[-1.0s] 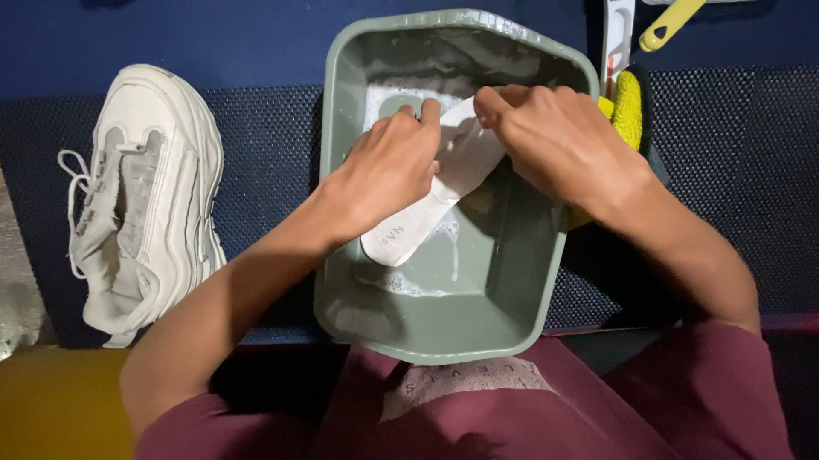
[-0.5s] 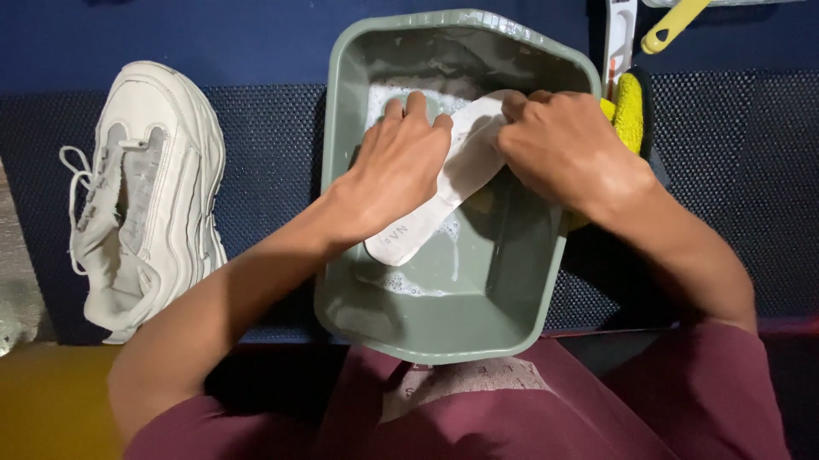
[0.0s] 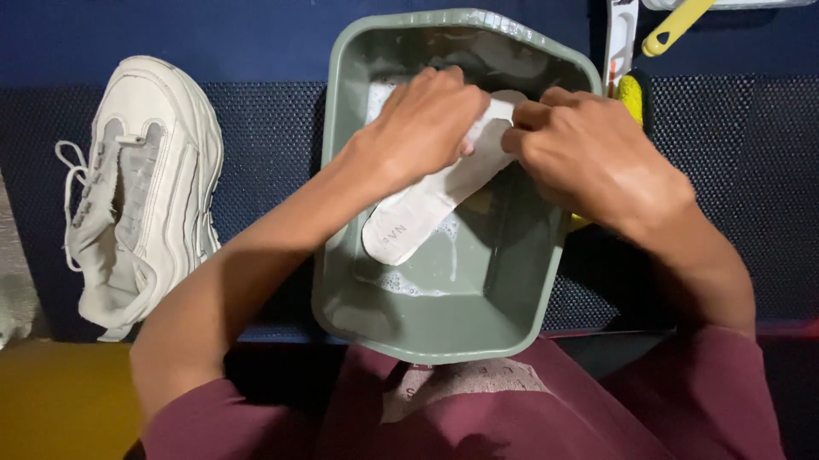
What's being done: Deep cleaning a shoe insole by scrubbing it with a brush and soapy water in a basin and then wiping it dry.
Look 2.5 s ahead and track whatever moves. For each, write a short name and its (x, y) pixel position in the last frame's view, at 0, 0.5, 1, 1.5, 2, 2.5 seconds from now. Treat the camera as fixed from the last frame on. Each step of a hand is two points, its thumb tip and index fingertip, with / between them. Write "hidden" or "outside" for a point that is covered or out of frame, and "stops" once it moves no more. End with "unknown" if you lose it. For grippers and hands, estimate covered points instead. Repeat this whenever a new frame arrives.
white shoe insole: (443, 179) (450, 175) (461, 180) (435, 189) (427, 149) (414, 106)
gray-green plastic basin: (452, 188) (452, 188) (452, 188) (452, 188) (430, 99) (415, 46)
left hand: (455, 142)/(453, 131) (411, 177)/(410, 154) (435, 200)/(425, 178) (413, 212)/(404, 172) (400, 175)/(401, 126) (397, 118)/(387, 78)
right hand: (535, 151)/(533, 149) (522, 151)/(510, 143) (642, 90)/(639, 72) (572, 179)/(578, 159) (568, 84)/(589, 56) outside

